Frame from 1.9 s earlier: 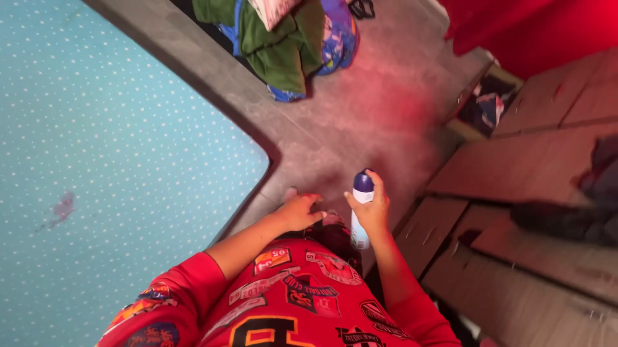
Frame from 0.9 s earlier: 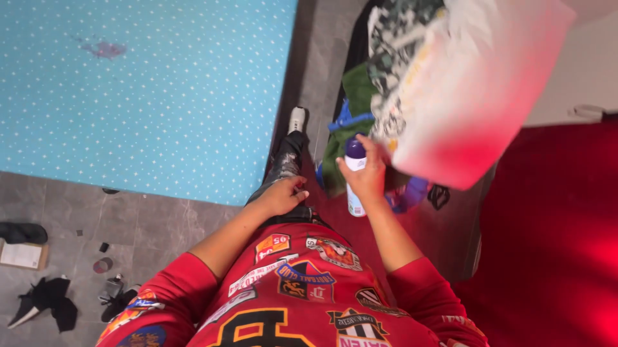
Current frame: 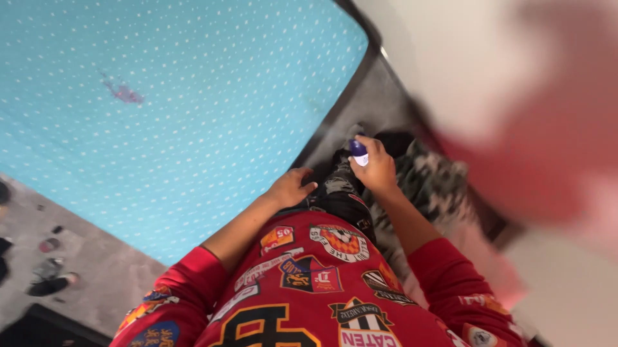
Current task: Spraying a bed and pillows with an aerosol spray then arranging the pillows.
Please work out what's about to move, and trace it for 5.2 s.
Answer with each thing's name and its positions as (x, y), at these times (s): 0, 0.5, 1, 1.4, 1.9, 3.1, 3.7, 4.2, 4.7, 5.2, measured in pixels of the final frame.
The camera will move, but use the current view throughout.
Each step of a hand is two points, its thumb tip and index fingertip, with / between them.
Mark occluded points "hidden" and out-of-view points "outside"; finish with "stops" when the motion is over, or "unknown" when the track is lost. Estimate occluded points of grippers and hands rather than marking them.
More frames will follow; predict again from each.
aerosol can with purple top: (361, 158) (443, 67) outside outside outside outside outside outside outside outside
left hand: (314, 185)/(310, 170) (397, 103)/(383, 91) (405, 13)/(388, 10) outside outside outside outside outside outside outside
right hand: (353, 155)/(366, 134) (420, 58)/(432, 28) outside outside outside outside outside outside outside outside

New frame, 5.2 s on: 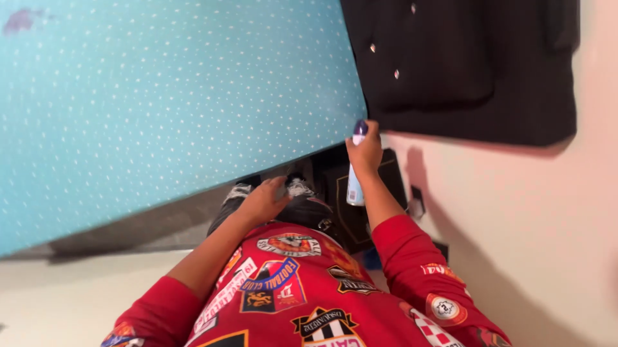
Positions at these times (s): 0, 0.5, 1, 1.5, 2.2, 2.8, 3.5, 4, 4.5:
aerosol can with purple top: (357, 164) (272, 158) (152, 197) (37, 270) outside outside outside outside outside
left hand: (289, 197)/(282, 177) (240, 216)/(224, 204) (159, 273)/(147, 264) (76, 320)/(69, 315) outside outside outside outside outside
right hand: (345, 136)/(364, 120) (240, 156)/(243, 133) (106, 219)/(78, 197) (2, 317)/outside outside outside outside outside outside

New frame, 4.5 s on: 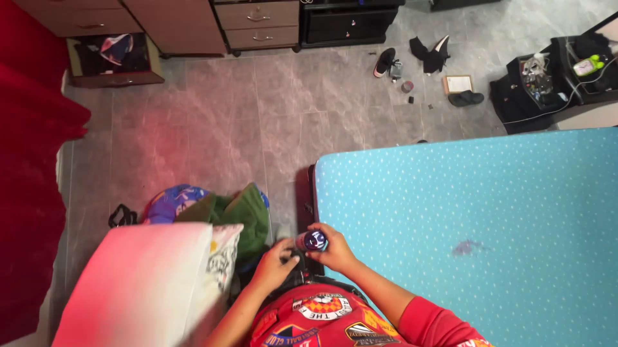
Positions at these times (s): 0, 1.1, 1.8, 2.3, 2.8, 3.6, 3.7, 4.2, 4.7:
aerosol can with purple top: (311, 241) (335, 19) outside outside stops
left hand: (297, 259)/(293, 240) (325, 19)/(330, 7) outside outside outside (381, 15)/(384, 17) (385, 35)/(389, 38) (384, 88)/(385, 93) (368, 130)/(368, 138)
right hand: (308, 254)/(311, 228) (332, 6)/outside outside outside outside (376, 70)/(379, 78) (371, 87)/(373, 95) (329, 121)/(324, 128) (296, 123)/(289, 130)

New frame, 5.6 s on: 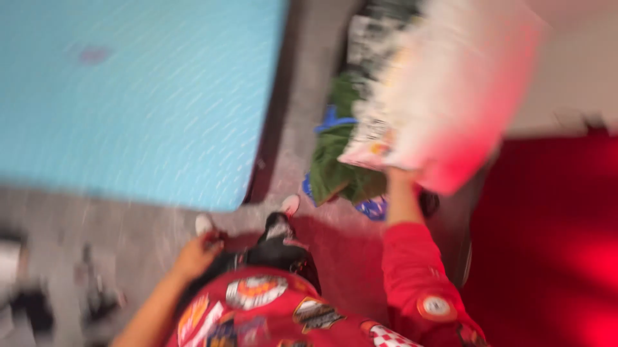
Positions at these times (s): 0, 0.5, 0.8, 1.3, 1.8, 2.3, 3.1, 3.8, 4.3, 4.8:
white pillow: (464, 92) (427, 72) (202, 111) outside outside outside outside outside outside outside
left hand: (221, 244)/(220, 235) (200, 268)/(195, 256) (163, 339)/(146, 321) outside outside outside outside outside outside outside
right hand: (442, 150)/(424, 137) (438, 45)/(421, 23) (251, 184)/(237, 129) outside outside outside outside outside outside outside

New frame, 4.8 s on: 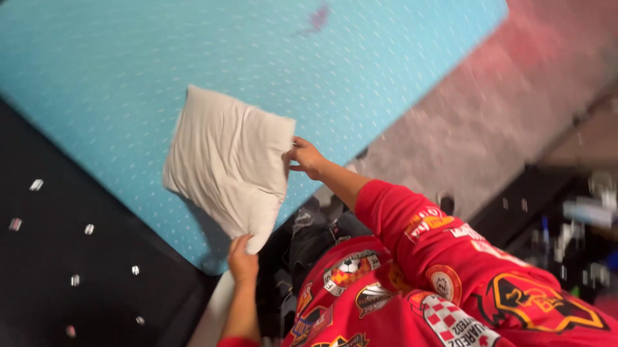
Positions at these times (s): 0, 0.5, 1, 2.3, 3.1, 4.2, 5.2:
white pillow: (232, 162) (252, 162) stops
silver aerosol can: (593, 216) (593, 216) (593, 216) (593, 216) (589, 201) (604, 118) (427, 166)
translucent white spray can cap: hidden hidden hidden hidden hidden (616, 80) (393, 177)
left hand: (249, 249)/(250, 235) (315, 221)/(312, 213) (414, 187)/(404, 179) outside/(612, 110) (605, 158)/(587, 152) outside/(599, 150) (407, 167)/(395, 172)
right hand: (286, 156)/(285, 139) (407, 207)/(406, 197) (502, 248)/(499, 245) outside (605, 191)/(609, 188) outside/(610, 97) (432, 181)/(404, 178)

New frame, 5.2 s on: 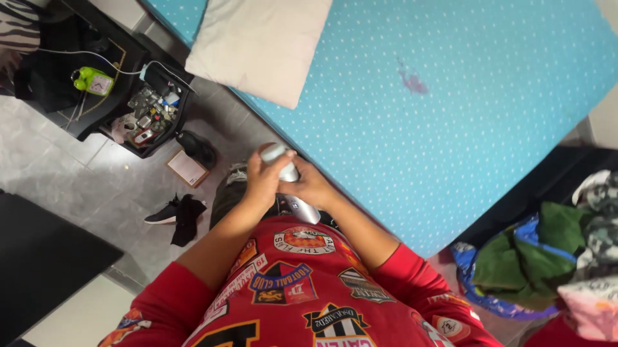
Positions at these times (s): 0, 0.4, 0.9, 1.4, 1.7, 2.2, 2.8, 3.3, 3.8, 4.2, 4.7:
white pillow: (261, 43) (261, 43) (261, 43) (261, 43) (271, 35) (228, 36) (206, 33) (202, 18) stops
silver aerosol can: (292, 188) (291, 90) (263, 32) (265, 84) (270, 107) (278, 88) outside outside outside outside outside
translucent white spray can cap: (275, 156) outside (203, 80) (248, 107) (248, 99) (192, 82) (155, 65) hidden hidden hidden hidden
left hand: (290, 154)/(282, 146) outside (210, 64)/(211, 69) (254, 96)/(255, 101) (249, 84)/(252, 87) (201, 65)/(198, 69) (165, 46)/(165, 50) (160, 27)/(157, 37) (157, 36)/(153, 44) (163, 43)/(156, 48) (165, 37)/(158, 45)
right hand: (276, 187)/(276, 160) (279, 79)/(291, 59) (276, 19)/(296, 22) (276, 76)/(292, 79) (277, 94)/(295, 93) (275, 72)/(301, 46) outside outside outside outside outside

